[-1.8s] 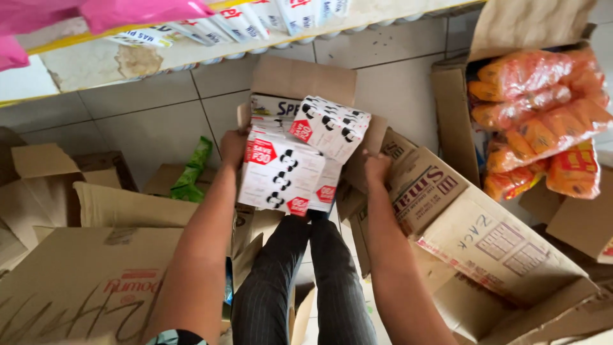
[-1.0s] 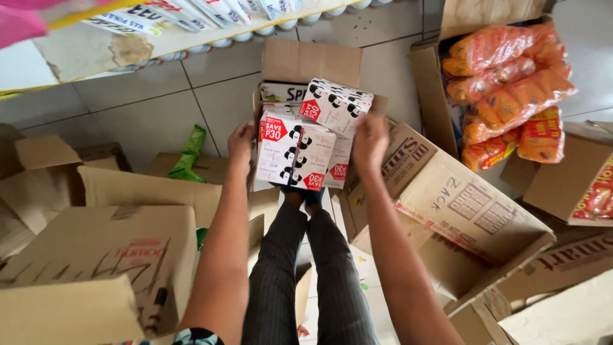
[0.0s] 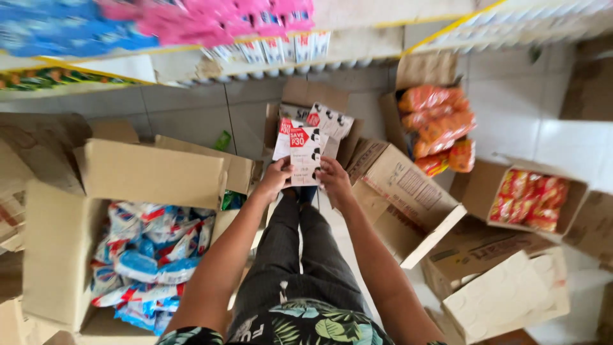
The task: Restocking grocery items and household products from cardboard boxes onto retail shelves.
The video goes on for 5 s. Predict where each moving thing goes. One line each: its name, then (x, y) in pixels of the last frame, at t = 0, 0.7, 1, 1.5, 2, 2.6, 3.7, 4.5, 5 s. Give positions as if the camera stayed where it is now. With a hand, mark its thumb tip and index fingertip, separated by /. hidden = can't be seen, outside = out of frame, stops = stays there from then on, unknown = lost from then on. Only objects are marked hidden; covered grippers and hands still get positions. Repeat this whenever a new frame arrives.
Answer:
white and red soap multipack: (306, 156) (292, 145) outside hidden hidden hidden hidden hidden hidden
left hand: (293, 166)/(294, 158) (276, 163)/(259, 113) (169, 51)/outside unknown
right hand: (316, 173)/(319, 158) (333, 150)/(332, 115) (328, 25)/outside unknown

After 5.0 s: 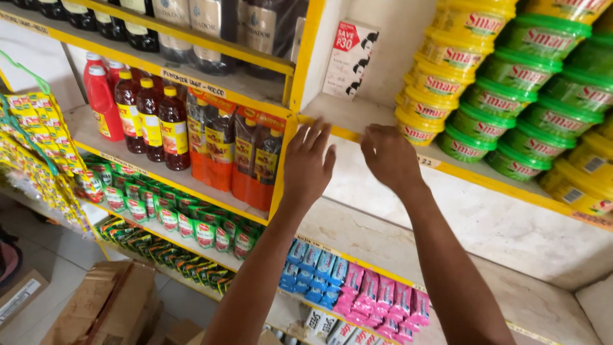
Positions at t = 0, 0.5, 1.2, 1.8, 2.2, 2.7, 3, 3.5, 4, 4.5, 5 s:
white and red soap multipack: hidden hidden outside outside outside outside outside outside (368, 308) (398, 170) (405, 78)
left hand: (332, 148)/(328, 135) (321, 337)/(323, 334) outside outside outside outside outside outside (357, 332)/(356, 309) (383, 195)/(380, 174) (386, 99)/(387, 81)
right hand: (363, 141)/(366, 138) (343, 326)/(341, 323) outside outside outside outside outside outside (388, 339)/(387, 322) (413, 205)/(417, 192) (412, 112)/(418, 101)

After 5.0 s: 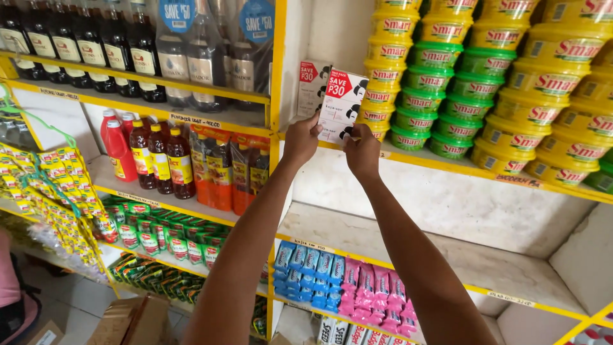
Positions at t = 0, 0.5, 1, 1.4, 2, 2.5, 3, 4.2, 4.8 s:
white and red soap multipack: (311, 90) (311, 90) hidden hidden hidden hidden hidden (332, 84) (338, 87)
white and red soap multipack: (341, 107) (336, 115) (328, 117) (328, 117) (331, 121) (326, 112) hidden (313, 86) (318, 97)
left hand: (322, 125)/(322, 109) (318, 134)/(319, 131) (319, 146)/(321, 148) (325, 152)/(324, 153) (331, 155)/(325, 154) (330, 143)/(325, 153) (314, 246)/(312, 243) (314, 113)/(310, 102) (312, 119)/(309, 108)
right hand: (347, 137)/(352, 128) (350, 139)/(349, 134) (342, 151)/(340, 143) (341, 153)/(337, 144) (336, 155)/(336, 149) (338, 145)/(341, 150) (342, 262)/(340, 253) (320, 112)/(333, 108) (317, 115)/(328, 106)

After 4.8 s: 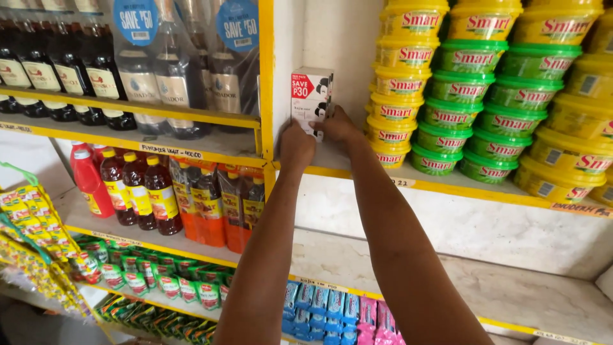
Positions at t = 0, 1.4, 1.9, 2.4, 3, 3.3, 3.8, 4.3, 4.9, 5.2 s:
white and red soap multipack: (329, 94) hidden hidden (331, 99) (312, 103) (310, 101) (311, 99) (314, 103) stops
white and red soap multipack: (309, 103) (316, 105) (317, 104) (315, 99) (299, 100) (295, 99) (297, 99) (299, 103) stops
white and red soap multipack: hidden hidden hidden (341, 98) (326, 104) (325, 102) (325, 100) (329, 105) stops
left hand: (306, 133)/(300, 120) (314, 136)/(306, 116) (323, 138)/(310, 129) (318, 133)/(309, 121) (294, 126)/(295, 124) (301, 131)/(304, 131) (316, 139)/(316, 134) (316, 142)/(314, 150) (317, 143)/(306, 134) (319, 138)/(314, 139)
right hand: (311, 124)/(323, 111) (347, 92)/(321, 112) (357, 88)/(334, 115) (341, 112)/(334, 119) (330, 130)/(326, 119) (326, 129)/(328, 119) (324, 136)/(330, 116) (327, 137)/(332, 125) (323, 136)/(328, 129) (315, 128)/(337, 127)

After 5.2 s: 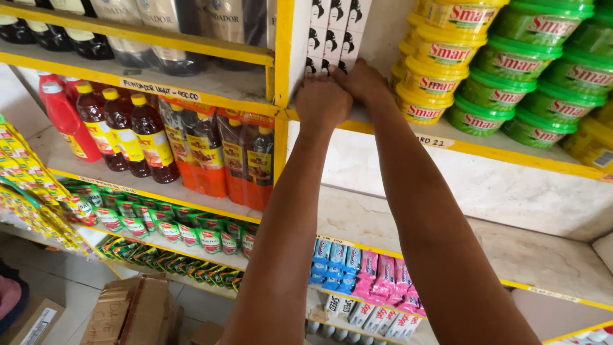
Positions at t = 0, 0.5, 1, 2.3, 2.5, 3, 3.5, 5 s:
white and red soap multipack: (334, 34) (320, 45) hidden hidden hidden hidden hidden hidden
white and red soap multipack: (317, 34) (303, 44) hidden hidden hidden hidden hidden hidden
white and red soap multipack: (352, 36) (333, 49) hidden hidden hidden hidden hidden hidden
white and red soap multipack: hidden hidden hidden outside outside outside outside (298, 110)
left hand: (337, 81)/(329, 82) (342, 82)/(321, 72) (335, 84)/(328, 94) outside outside outside outside (285, 165)/(276, 137)
right hand: (331, 67)/(356, 66) (343, 85)/(348, 70) (342, 90)/(354, 91) outside outside outside outside (332, 184)/(332, 159)

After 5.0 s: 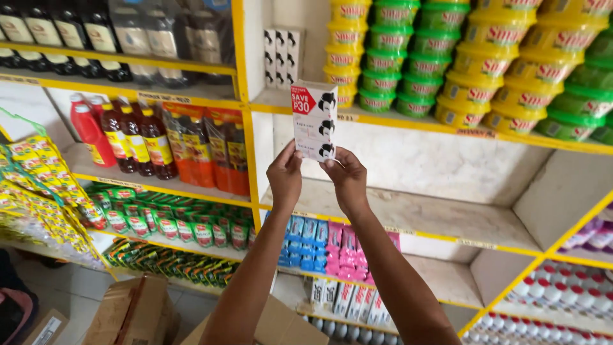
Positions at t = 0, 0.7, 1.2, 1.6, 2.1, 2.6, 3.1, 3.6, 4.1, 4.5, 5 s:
white and red soap multipack: (314, 122) (309, 92) (324, 99) (329, 95) (332, 99) (332, 106) (334, 102) outside stops
left hand: (301, 155)/(297, 140) (314, 118)/(312, 113) (314, 126)/(312, 130) (317, 122)/(316, 123) (316, 119)/(315, 122) (312, 123)/(311, 126) (312, 120)/(312, 122) (288, 151)/(285, 145) (275, 313)/(275, 315) outside outside
right hand: (327, 164)/(327, 151) (315, 120)/(322, 116) (314, 125)/(330, 120) (314, 127)/(335, 117) (322, 123)/(332, 120) (318, 128)/(336, 122) (319, 126)/(342, 113) (304, 151)/(307, 125) (298, 325)/(297, 325) outside outside

